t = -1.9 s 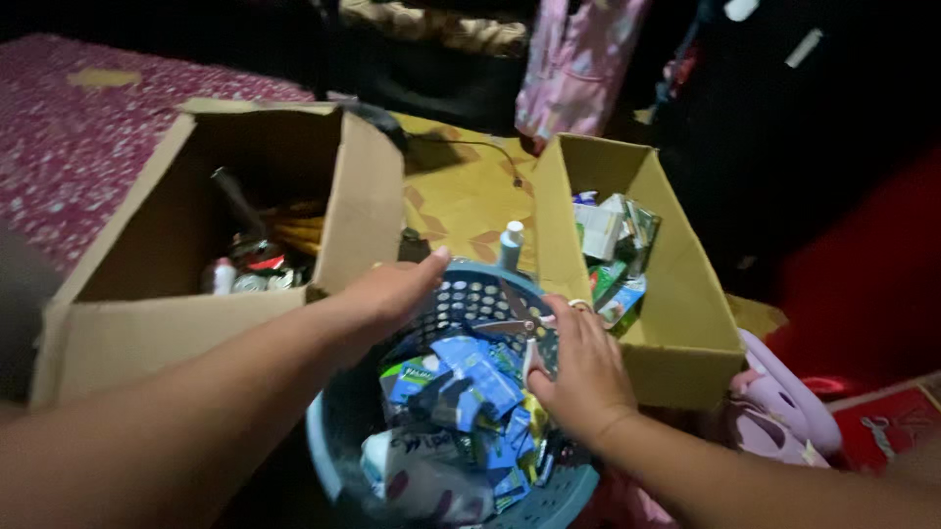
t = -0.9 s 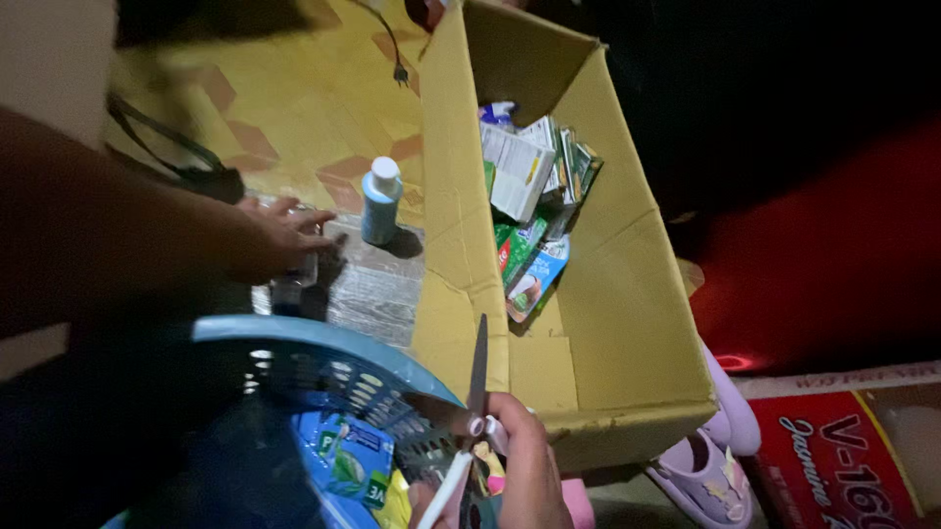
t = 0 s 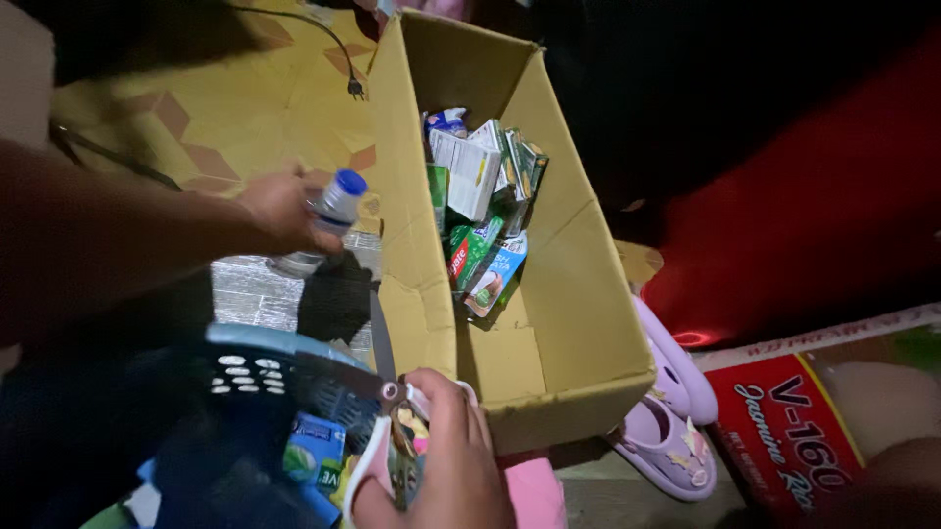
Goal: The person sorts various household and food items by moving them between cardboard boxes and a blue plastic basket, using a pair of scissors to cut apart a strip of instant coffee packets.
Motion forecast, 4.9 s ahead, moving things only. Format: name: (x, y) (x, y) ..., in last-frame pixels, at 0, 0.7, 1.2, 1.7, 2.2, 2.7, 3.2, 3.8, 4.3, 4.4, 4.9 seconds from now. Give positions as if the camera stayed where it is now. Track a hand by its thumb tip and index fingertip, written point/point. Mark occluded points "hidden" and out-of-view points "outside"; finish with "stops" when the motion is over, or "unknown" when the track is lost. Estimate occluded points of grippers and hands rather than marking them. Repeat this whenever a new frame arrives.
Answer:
blue plastic basket: (243, 448) outside outside outside outside outside (233, 281) (106, 129) stops
pink-handled scissors: (390, 394) (415, 319) (302, 441) (331, 443) (338, 462) (338, 462) hidden hidden hidden hidden hidden
clear bottle with blue cap: (324, 220) outside outside outside stops
narrow yellowish cardboard box: (500, 242) (500, 242) (500, 242) (500, 242) (500, 242) (500, 242) (500, 242) (500, 242) (453, 306) (456, 310) (385, 342)
left hand: (344, 251)/(328, 215) outside/(127, 475) outside outside outside outside outside outside outside outside outside
right hand: (363, 472)/(417, 376) (383, 453)/(451, 368) outside outside outside/(433, 494) outside (365, 258)/(352, 258) (293, 176)/(297, 191) (276, 394)/(290, 380) (151, 449)/(170, 408) outside

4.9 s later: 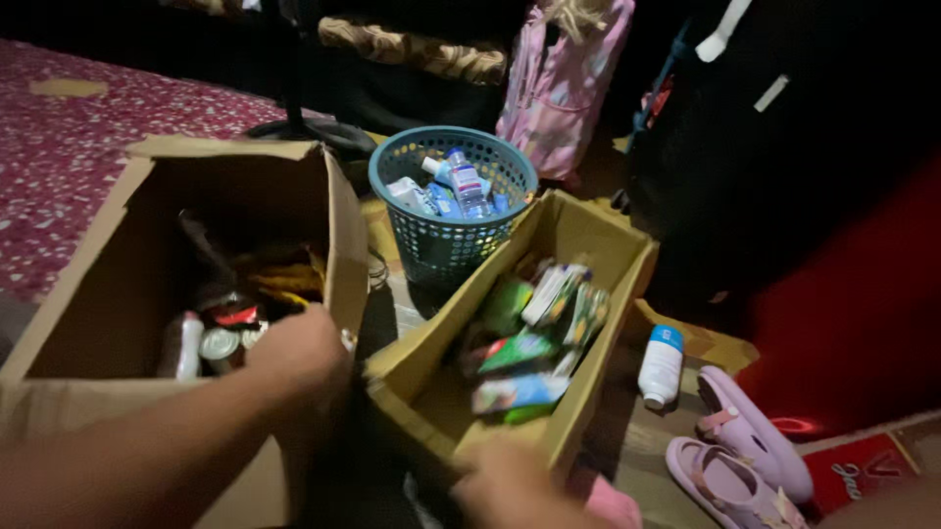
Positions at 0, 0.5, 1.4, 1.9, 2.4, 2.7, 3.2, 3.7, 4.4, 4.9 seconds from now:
narrow yellowish cardboard box: (522, 345) (580, 372) stops
large brown cardboard box: (184, 323) (155, 393) stops
small white and yellow scrap: (347, 341) (430, 294) (512, 331) hidden hidden hidden hidden hidden hidden hidden
left hand: (333, 347)/(315, 337) (424, 286)/(424, 291) (508, 334)/(518, 349) (687, 167)/(690, 192) outside/(729, 35) outside (779, 13)/(900, 30) outside outside outside
right hand: (467, 494)/(474, 482) (471, 330)/(453, 345) (570, 370)/(555, 389) (775, 177)/(674, 187) (931, 114)/(764, 108) outside/(900, 78) outside outside unknown

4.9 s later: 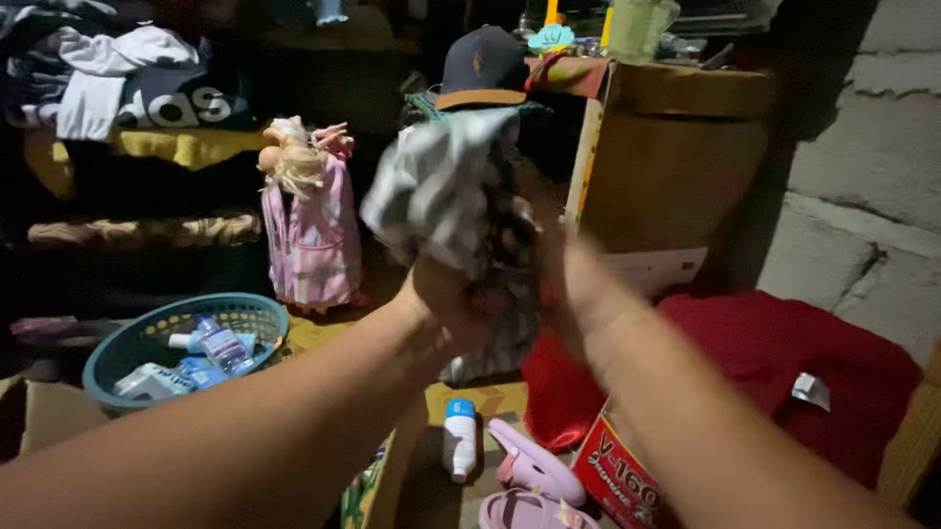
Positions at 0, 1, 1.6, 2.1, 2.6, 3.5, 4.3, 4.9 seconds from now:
grey and white patterned cloth: (459, 220) (351, 354) (365, 374) (294, 389) (347, 392) (385, 462) outside outside
left hand: (474, 207)/(515, 215) (432, 279)/(430, 276) (282, 204)/(400, 234) (308, 243)/(328, 231) (348, 304)/(333, 303) (253, 444)/(273, 423) (144, 460)/(166, 463) (224, 427)/(240, 442)
right hand: (517, 181)/(477, 227) (367, 261)/(340, 297) (363, 262)/(368, 278) (296, 270)/(261, 301) (339, 291)/(285, 332) (370, 350)/(376, 374) outside (342, 517)/(317, 454)

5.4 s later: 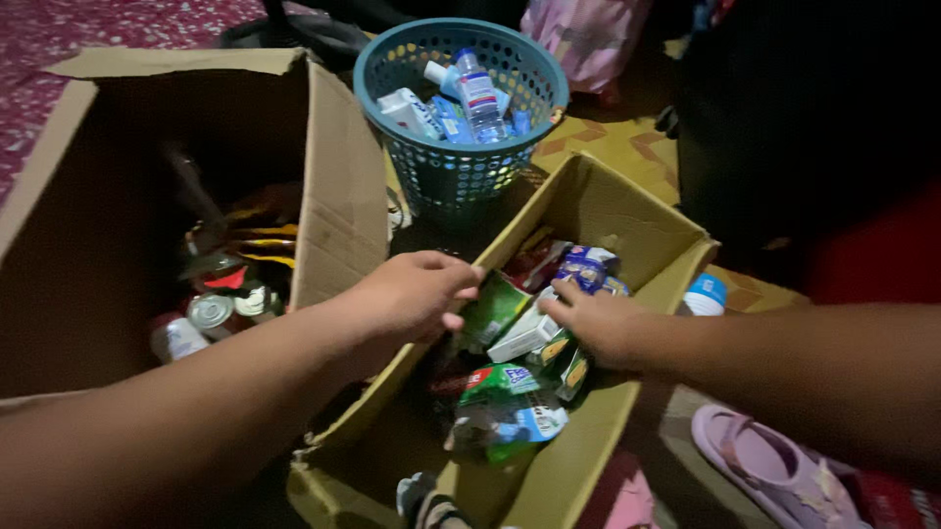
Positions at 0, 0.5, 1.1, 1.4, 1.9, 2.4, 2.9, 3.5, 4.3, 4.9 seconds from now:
bunch of green and white biryani mix boxes: (544, 341) (562, 322) (555, 319) (525, 303) (535, 294) (597, 313) (559, 312) (566, 240) (580, 280) (561, 279)
left hand: (478, 275)/(481, 282) (489, 276)/(482, 284) (484, 247)/(524, 270) (449, 237)/(492, 255) (436, 235)/(486, 261) (493, 279)/(529, 289) (444, 225)/(525, 258) (439, 228)/(480, 239) (452, 259)/(494, 272) (477, 248)/(513, 265)
right hand: (599, 363)/(544, 310) (610, 337)/(587, 299) (596, 272)/(578, 286) (612, 266)/(573, 277) (644, 257)/(585, 275) (662, 252)/(613, 259) (621, 283)/(584, 306) (710, 195)/(671, 191) (687, 189)/(643, 205) (658, 215)/(594, 244)

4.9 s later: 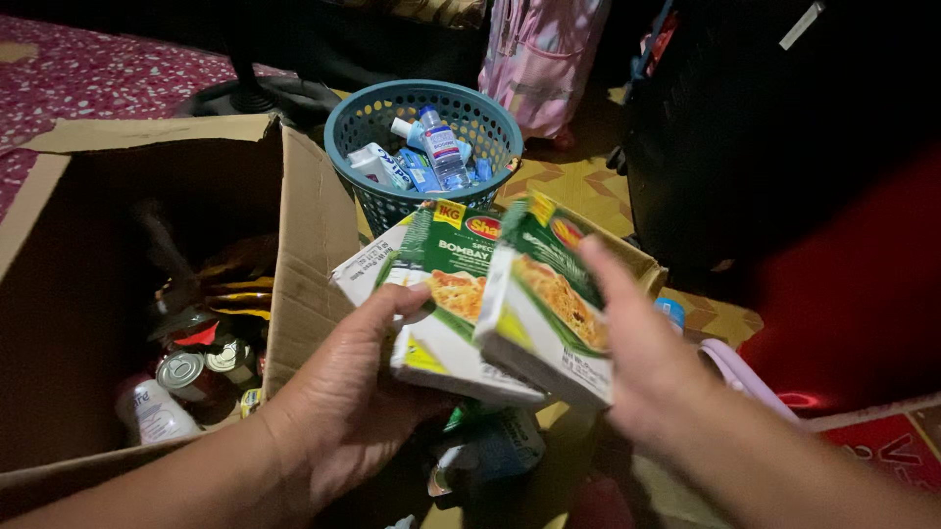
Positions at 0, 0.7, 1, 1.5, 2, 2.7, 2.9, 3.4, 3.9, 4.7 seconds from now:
bunch of green and white biryani mix boxes: (478, 301) (461, 326) (476, 319) (528, 321) (510, 335) (460, 407) (465, 434) (367, 481) (390, 520) (379, 504)
left hand: (423, 281)/(459, 295) (419, 279)/(460, 306) (399, 250)/(429, 301) (411, 238)/(458, 312) (460, 366)/(419, 301) (446, 439)/(452, 366) (424, 445)/(412, 378) (408, 472)/(396, 450) (393, 486)/(395, 468) (406, 453)/(403, 445)
right hand: (574, 247)/(528, 274) (526, 284)/(476, 314) (523, 274)/(482, 316) (572, 263)/(518, 290) (544, 314)/(560, 259) (490, 464)/(465, 348) (475, 460)/(476, 379) (406, 486)/(400, 449) (388, 526)/(372, 472) (485, 424)/(499, 441)

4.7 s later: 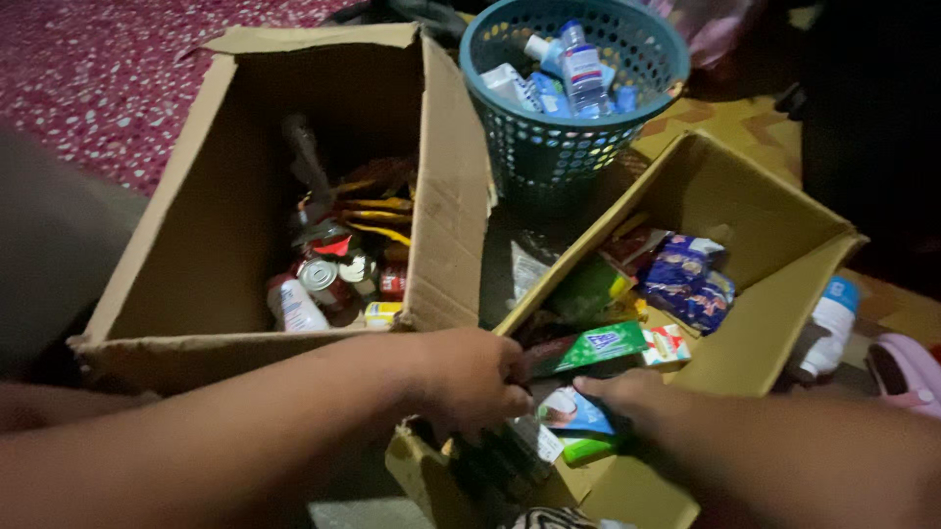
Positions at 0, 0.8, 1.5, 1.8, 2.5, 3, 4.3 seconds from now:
blue and white coconut milk pouch: (573, 411) (587, 460) (601, 511) outside stops
small lime green bottle: (588, 450) hidden hidden (601, 348) (611, 231) (604, 202) (554, 104)
left hand: (524, 411)/(516, 399) (534, 399)/(526, 376) (541, 410)/(533, 387) (535, 405)/(525, 385) (594, 259)/(595, 272) (587, 221)/(610, 272) (536, 236)/(535, 269)
right hand: (584, 386)/(596, 406) outside/(589, 514) (615, 499)/(610, 468) (605, 354)/(625, 380) (642, 235)/(611, 240) (658, 170)/(605, 221) (604, 384)/(592, 323)

